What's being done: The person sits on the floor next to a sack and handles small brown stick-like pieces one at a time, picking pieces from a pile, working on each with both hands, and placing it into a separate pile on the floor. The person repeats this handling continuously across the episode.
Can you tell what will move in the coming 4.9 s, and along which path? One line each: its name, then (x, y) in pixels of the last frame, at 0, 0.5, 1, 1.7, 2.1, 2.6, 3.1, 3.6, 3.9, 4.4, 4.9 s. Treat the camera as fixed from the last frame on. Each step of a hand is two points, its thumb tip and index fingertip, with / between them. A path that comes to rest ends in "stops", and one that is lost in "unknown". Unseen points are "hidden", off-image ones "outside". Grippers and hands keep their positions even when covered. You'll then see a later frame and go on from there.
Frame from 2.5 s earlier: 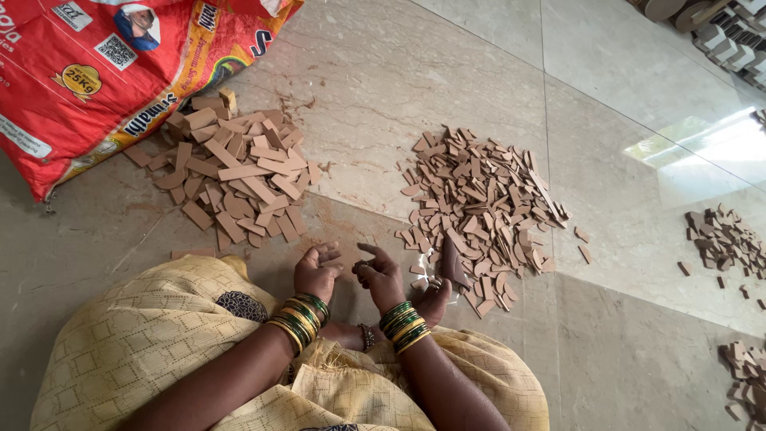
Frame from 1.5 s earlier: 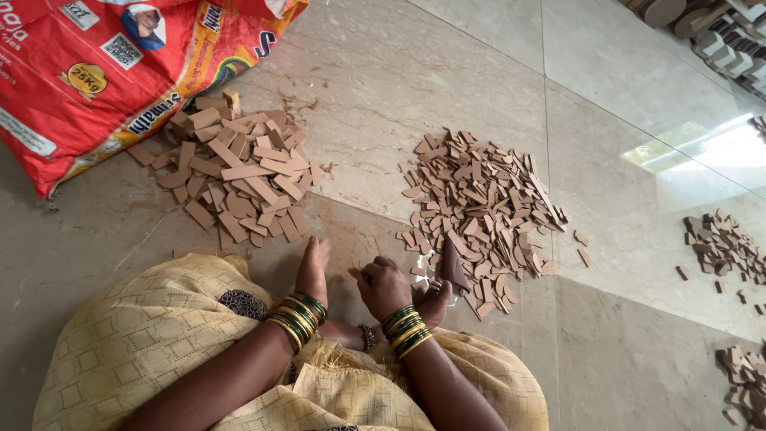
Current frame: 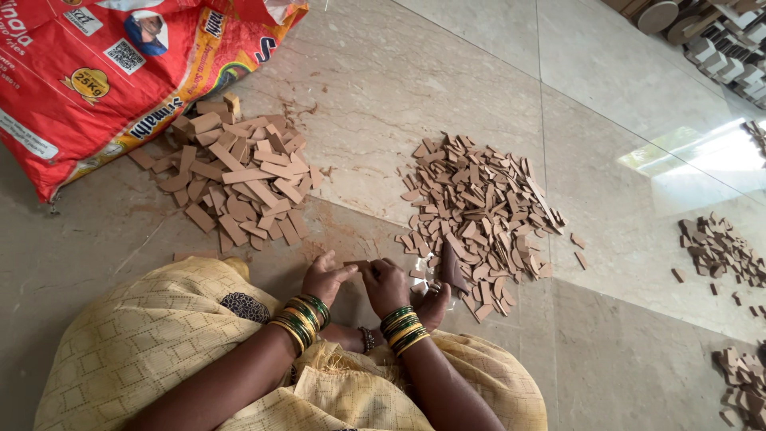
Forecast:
small flat brown strip: (352, 265) (348, 263) (354, 257) (342, 265) (343, 259) (350, 262) (364, 251) (367, 259) (367, 263) (362, 265) (363, 270)
small dark sandpaper piece: (372, 271) (368, 279) (374, 269) (359, 275) (357, 266) (365, 261) (407, 250) (383, 254) (383, 257) (376, 268) (378, 263)
left hand: (356, 262)/(334, 245) (347, 262)/(340, 242) (351, 263)/(340, 245) (354, 267)/(332, 257) (343, 256)/(327, 247) (348, 259)/(344, 243) (355, 265)/(364, 234) (362, 271)/(368, 244) (364, 273)/(369, 242) (363, 274)/(353, 230) (361, 278)/(354, 238)
right hand: (364, 268)/(367, 269) (368, 263)/(361, 271) (367, 261)/(364, 266) (348, 272)/(351, 269) (354, 269)/(349, 256) (370, 264)/(370, 259) (411, 256)/(410, 248) (377, 261)/(381, 252) (377, 262)/(378, 257) stops

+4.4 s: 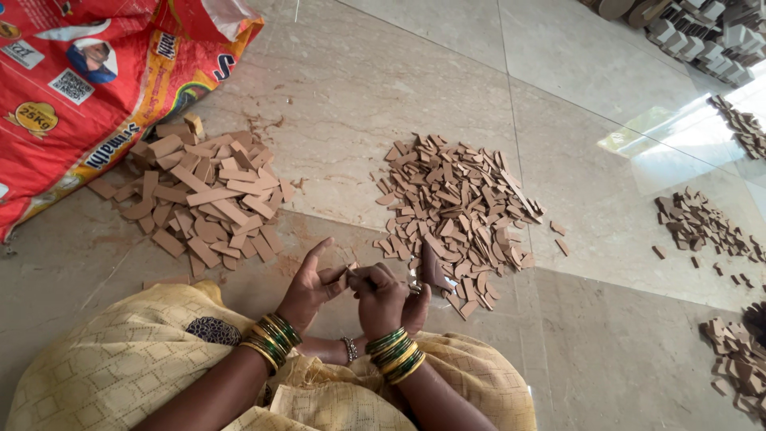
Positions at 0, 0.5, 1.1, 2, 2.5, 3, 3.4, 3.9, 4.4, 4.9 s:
left hand: (344, 283)/(331, 239) (343, 287)/(333, 247) (344, 286)/(342, 256) (348, 288)/(332, 244) (343, 283)/(326, 242) stops

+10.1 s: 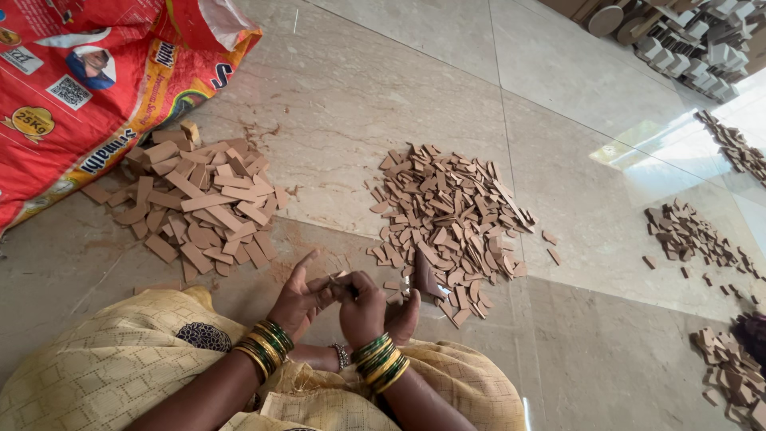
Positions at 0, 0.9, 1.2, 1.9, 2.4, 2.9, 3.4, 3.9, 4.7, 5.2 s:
small flat brown strip: (334, 279) (331, 284) (331, 286) (332, 286) (322, 289) (328, 286) (337, 282) (309, 275) (308, 276) (325, 283)
small dark sandpaper piece: (341, 290) (348, 280) (349, 281) (351, 279) (336, 289) (347, 280) (361, 275) (349, 284) (347, 276) (342, 285)
left hand: (331, 290)/(317, 250) (331, 288)/(314, 254) (331, 287)/(317, 250) (327, 291)/(316, 253) (326, 293)/(311, 254) (327, 291)/(311, 254) (322, 284)/(310, 249) (319, 275)/(293, 249) (319, 279)/(324, 268) (323, 278)/(329, 276)
right hand: (341, 284)/(341, 280) (346, 285)/(342, 279) (348, 285)/(345, 279) (353, 287)/(345, 279) (341, 286)/(335, 282) (348, 283)/(343, 279) (361, 273)/(359, 272) (350, 281)/(349, 282) (348, 276)/(347, 275) (334, 292)/(330, 287)

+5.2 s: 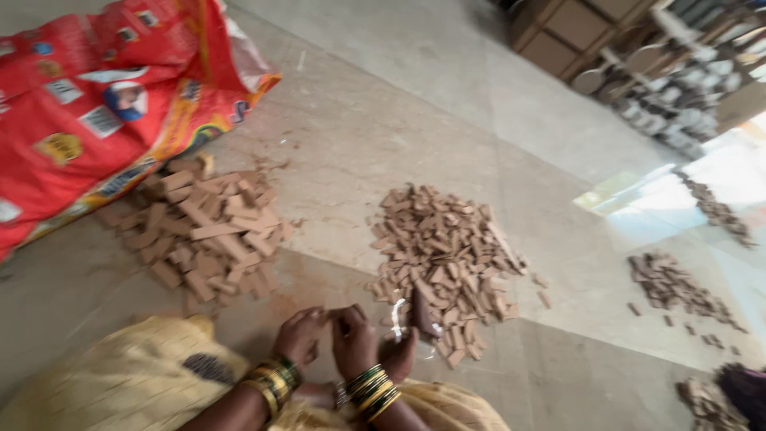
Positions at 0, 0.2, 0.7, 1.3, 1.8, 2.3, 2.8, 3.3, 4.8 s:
small flat brown strip: (321, 316) (305, 322) (305, 322) (316, 328) (305, 318) stops
small dark sandpaper piece: (340, 320) (314, 335) (320, 326) (339, 312) (322, 321) (321, 326) (319, 326) (321, 328) (311, 338)
left hand: (319, 311)/(325, 309) (300, 307)/(313, 305) (301, 314)/(309, 312) (316, 315)/(324, 313) (304, 309)/(305, 310) (302, 308)/(302, 328) (301, 312)/(299, 331) (302, 314)/(297, 334) (303, 311)/(286, 304)
right hand: (331, 326)/(328, 321) (316, 328)/(314, 328) (315, 332)/(312, 329) (338, 312)/(336, 307) (317, 325)/(315, 320) (316, 326)/(313, 320) (316, 326)/(314, 323) (318, 325)/(316, 323) (311, 333)/(308, 327)

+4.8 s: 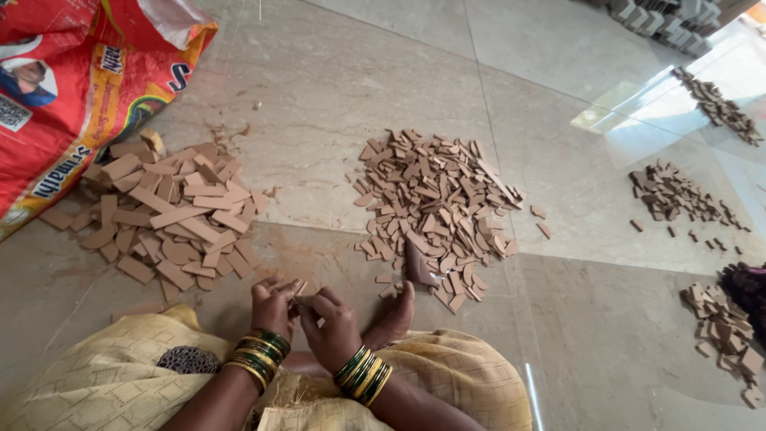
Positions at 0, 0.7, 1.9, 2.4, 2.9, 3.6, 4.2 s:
small flat brown strip: (303, 290) (299, 294) (303, 292) (286, 288) (285, 291) (294, 287) (291, 287)
small dark sandpaper piece: (305, 309) (313, 304) (320, 291) (316, 295) (318, 301) (323, 296) (329, 295)
left hand: (296, 281)/(279, 277) (298, 283)/(284, 277) (304, 284)/(296, 273) (293, 271)/(284, 278) stops
right hand: (304, 304)/(301, 298) (309, 300)/(303, 297) (319, 284)/(317, 285) (312, 298)/(310, 296) (312, 302)/(310, 299) (320, 299)/(316, 295) (322, 298)/(319, 294)

